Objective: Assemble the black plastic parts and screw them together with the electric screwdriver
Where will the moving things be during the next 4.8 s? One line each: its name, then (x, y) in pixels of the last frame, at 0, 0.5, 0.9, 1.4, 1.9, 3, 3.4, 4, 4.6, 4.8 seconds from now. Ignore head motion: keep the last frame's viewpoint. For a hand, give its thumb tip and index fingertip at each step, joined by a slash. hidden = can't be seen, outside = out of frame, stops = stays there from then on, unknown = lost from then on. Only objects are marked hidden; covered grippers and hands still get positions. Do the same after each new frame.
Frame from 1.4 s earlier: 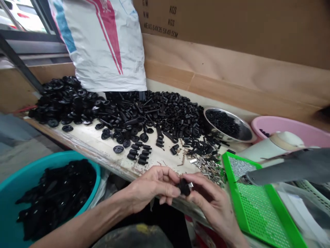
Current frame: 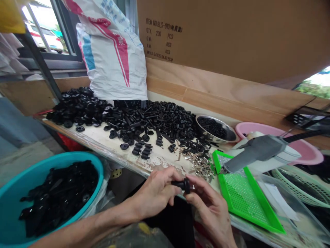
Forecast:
black plastic disc with metal strip: (187, 185) (197, 200) (174, 162) (162, 148) (172, 151) (187, 155) (187, 154) (183, 153) (176, 155) (177, 155)
black plastic cylinder: (178, 184) (189, 199) (167, 162) (155, 146) (166, 150) (181, 153) (183, 151) (179, 151) (173, 158) (174, 158)
left hand: (179, 188)/(182, 184) (192, 193)/(192, 194) (172, 165)/(173, 166) (159, 147)/(157, 145) (167, 145)/(169, 151) (183, 149)/(182, 153) (186, 149)/(183, 152) (180, 147)/(180, 151) (176, 153)/(176, 157) (176, 153)/(177, 157)
right hand: (187, 192)/(187, 179) (198, 205)/(195, 191) (178, 167)/(175, 153) (164, 149)/(162, 141) (174, 152)/(171, 147) (188, 158)/(186, 150) (188, 158)/(187, 149) (187, 157)/(184, 145) (180, 160)/(176, 146) (180, 158)/(175, 147)

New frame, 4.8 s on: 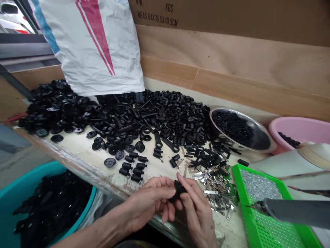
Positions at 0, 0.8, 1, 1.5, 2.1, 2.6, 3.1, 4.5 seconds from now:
black plastic disc with metal strip: (180, 188) (188, 203) (189, 205) (190, 198) (189, 194) (188, 202) (191, 202) (193, 203)
black plastic cylinder: (174, 196) (181, 208) (182, 205) (183, 201) (181, 194) (181, 202) (184, 201) (186, 203)
left hand: (177, 189)/(179, 193) (182, 204)/(186, 213) (186, 202)/(188, 210) (186, 197)/(186, 198) (185, 199)/(181, 191) (183, 196)/(183, 204) (185, 192)/(185, 200) (188, 196)/(181, 219)
right hand: (184, 193)/(177, 175) (192, 209)/(184, 193) (191, 209)/(184, 193) (193, 203)/(186, 187) (189, 199)/(186, 185) (190, 205)/(184, 191) (192, 206)/(189, 191) (195, 208)/(190, 192)

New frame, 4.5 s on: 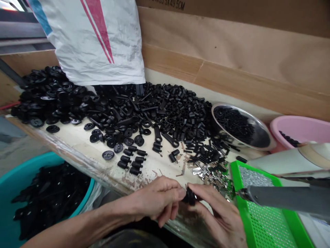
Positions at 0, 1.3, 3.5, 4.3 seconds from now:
black plastic disc with metal strip: (191, 197) (198, 185) (174, 197) (180, 186)
black plastic cylinder: (185, 197) (189, 211) stops
black plastic cylinder: (136, 165) (136, 165) hidden (158, 184)
left hand: (187, 190)/(179, 213) (191, 186)/(196, 197) (132, 180)/(138, 181) (163, 191)/(165, 178)
right hand: (193, 201)/(189, 187) (203, 190)/(200, 177) (177, 203)/(176, 197) (186, 190)/(185, 186)

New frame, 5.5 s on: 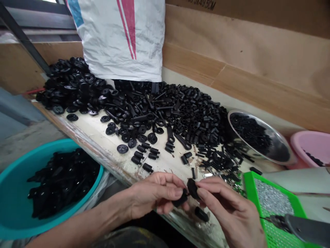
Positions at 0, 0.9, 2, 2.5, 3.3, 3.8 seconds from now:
black plastic disc with metal strip: (193, 188) (198, 193) (199, 195) (199, 199) (202, 193) (210, 209)
black plastic cylinder: (180, 198) (185, 203) (191, 193) (191, 198) (193, 194) (200, 210)
left hand: (184, 192)/(187, 191) (189, 199)/(196, 198) (197, 199)/(194, 192) (196, 197)/(195, 188) (202, 201)/(197, 191) (203, 198)/(203, 207)
right hand: (199, 191)/(197, 190) (206, 195)/(203, 194) (202, 200)/(200, 187) (202, 203)/(199, 190) (205, 199)/(203, 186) (210, 214)/(207, 196)

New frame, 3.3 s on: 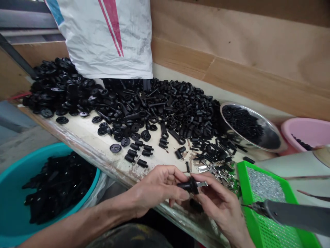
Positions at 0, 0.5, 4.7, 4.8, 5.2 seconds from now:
black plastic disc with metal strip: (193, 185) (200, 200) (184, 189) (184, 189) (185, 181)
black plastic cylinder: (184, 187) (189, 201) (178, 189) (177, 189) (175, 184)
left hand: (192, 192)/(188, 183) (192, 190)/(192, 198) (180, 203)/(183, 191) (180, 203)/(182, 192) (174, 185)/(183, 183)
right hand: (196, 191)/(193, 178) (200, 204)/(197, 187) unknown

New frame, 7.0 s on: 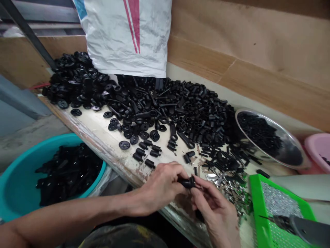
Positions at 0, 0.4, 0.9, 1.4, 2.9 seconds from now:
black plastic disc with metal strip: (192, 183) (189, 184) (192, 186) (194, 187) (198, 190)
black plastic cylinder: (184, 183) (182, 184) (185, 185) (186, 186) (192, 190)
left hand: (189, 193)/(188, 185) (185, 192)/(189, 190) (188, 193)/(191, 190) (188, 193)/(194, 194) (198, 199)/(197, 187)
right hand: (194, 188)/(192, 179) (191, 189)/(190, 181) (194, 190)/(192, 182) (196, 191)/(194, 183) (199, 197)/(199, 186)

